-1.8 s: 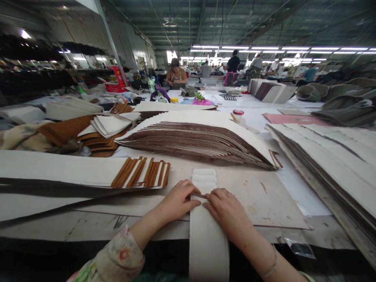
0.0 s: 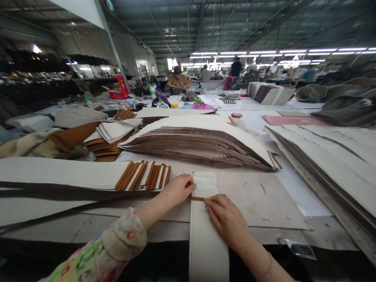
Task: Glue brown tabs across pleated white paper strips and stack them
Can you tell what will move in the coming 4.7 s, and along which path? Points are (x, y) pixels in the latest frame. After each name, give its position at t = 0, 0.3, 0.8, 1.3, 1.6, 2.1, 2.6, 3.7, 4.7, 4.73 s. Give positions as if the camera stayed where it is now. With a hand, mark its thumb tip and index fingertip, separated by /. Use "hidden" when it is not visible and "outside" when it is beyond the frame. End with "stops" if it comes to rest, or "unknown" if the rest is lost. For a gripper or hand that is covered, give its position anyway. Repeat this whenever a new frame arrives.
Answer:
left hand: (194, 186)/(193, 189) (201, 181)/(200, 186) (228, 180)/(227, 183) (210, 191)/(218, 188) (211, 192)/(218, 193) (211, 195)/(216, 196) (201, 194)/(203, 189) (182, 198)/(193, 196) (218, 173)/(218, 172) (220, 173)/(222, 172)
right hand: (210, 208)/(203, 201) (210, 208)/(204, 202) (211, 208)/(204, 202) (211, 208)/(205, 202) (212, 208)/(205, 204) (215, 203)/(213, 198) (211, 199)/(207, 184) (211, 200)/(202, 193) stops

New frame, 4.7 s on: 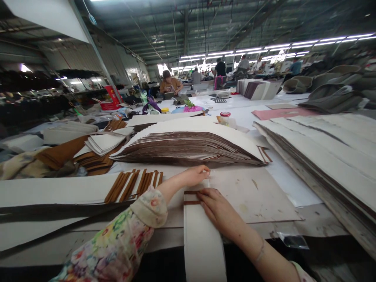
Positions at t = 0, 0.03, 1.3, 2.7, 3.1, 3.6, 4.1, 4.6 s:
left hand: (208, 173)/(209, 173) (210, 173)/(212, 172) (204, 190)/(209, 189) (189, 190)/(193, 189) (178, 190)/(187, 191) (203, 180)/(202, 176) (202, 179)/(207, 177) (204, 181)/(208, 184)
right hand: (204, 203)/(196, 196) (204, 203)/(196, 196) (203, 199)/(199, 200) (199, 193)/(195, 191) (198, 194)/(196, 191) (200, 194)/(196, 189) (201, 193)/(197, 189) (202, 194)/(199, 192)

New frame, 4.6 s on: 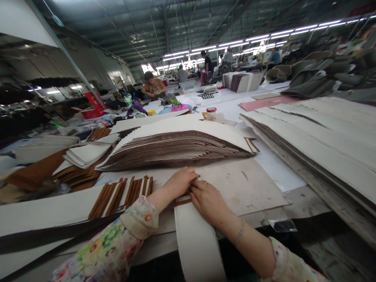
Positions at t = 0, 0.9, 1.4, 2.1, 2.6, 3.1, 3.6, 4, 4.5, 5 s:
small bunch of white strips with brown ends: (196, 239) (196, 240) (197, 242) (197, 241) (196, 243) (196, 243) (193, 242) (192, 244) (190, 248) (190, 251)
left hand: (195, 180)/(199, 182) (188, 181)/(190, 184) (181, 183)/(185, 181) (185, 186)/(193, 185) (178, 176)/(177, 184) (171, 186)/(174, 183) (186, 213)/(188, 201) (186, 218)/(189, 204) (186, 219)/(189, 204) (186, 219)/(187, 202)
right hand: (193, 194)/(190, 192) (192, 194)/(188, 190) (192, 194)/(188, 191) (192, 194)/(187, 190) (192, 194)/(188, 190) (194, 193)/(189, 186) (209, 178)/(204, 168) (196, 174)/(198, 182) (190, 182)/(186, 189) (186, 190)/(186, 194)

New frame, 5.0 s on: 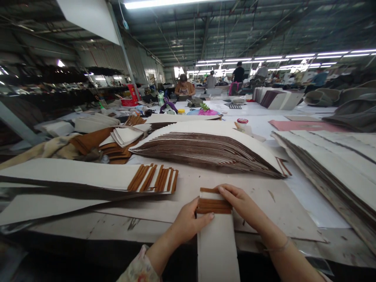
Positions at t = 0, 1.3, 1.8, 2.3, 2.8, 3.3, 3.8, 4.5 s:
small bunch of white strips with brown ends: (216, 247) (258, 216) (255, 190) (53, 166) (65, 179) (67, 181) (62, 186) hidden
thick stack of white and brown strips: (87, 176) (87, 176) (87, 176) (87, 176) (87, 176) (78, 189) (72, 195) (63, 204)
right hand: (219, 189)/(214, 193) (282, 125)/(304, 93) unknown

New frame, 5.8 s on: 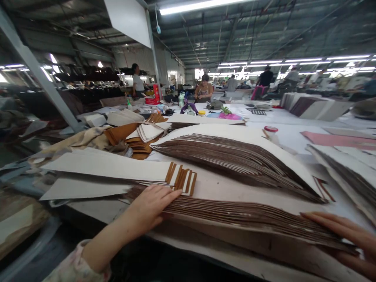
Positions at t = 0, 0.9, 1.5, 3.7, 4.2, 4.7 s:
thick stack of white and brown strips: (226, 217) (232, 213) (230, 219) outside outside (266, 243)
left hand: (163, 210)/(180, 190) (147, 200)/(142, 176) (140, 205)/(138, 191) (207, 240)/(221, 246) (214, 235)/(207, 214) (217, 231)/(223, 233)
right hand: (332, 237)/(314, 212) (341, 231)/(343, 205) (267, 239)/(255, 209) unknown

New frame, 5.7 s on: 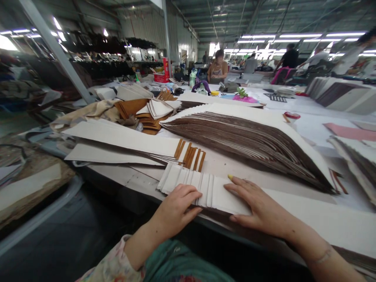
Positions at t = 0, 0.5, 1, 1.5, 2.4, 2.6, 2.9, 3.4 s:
left hand: (200, 209)/(203, 199) (200, 207)/(205, 200) (199, 207)/(204, 200) (199, 204)/(204, 202) (202, 209)/(205, 197) (201, 208)/(205, 199) (201, 206)/(205, 202) (201, 201)/(203, 199)
right hand: (235, 217)/(227, 188) (234, 215)/(224, 200) (245, 215)/(224, 201) (237, 213)/(223, 200) (246, 215)/(225, 200) (248, 216)/(225, 200) (248, 215)/(226, 201) (237, 214)/(226, 199)

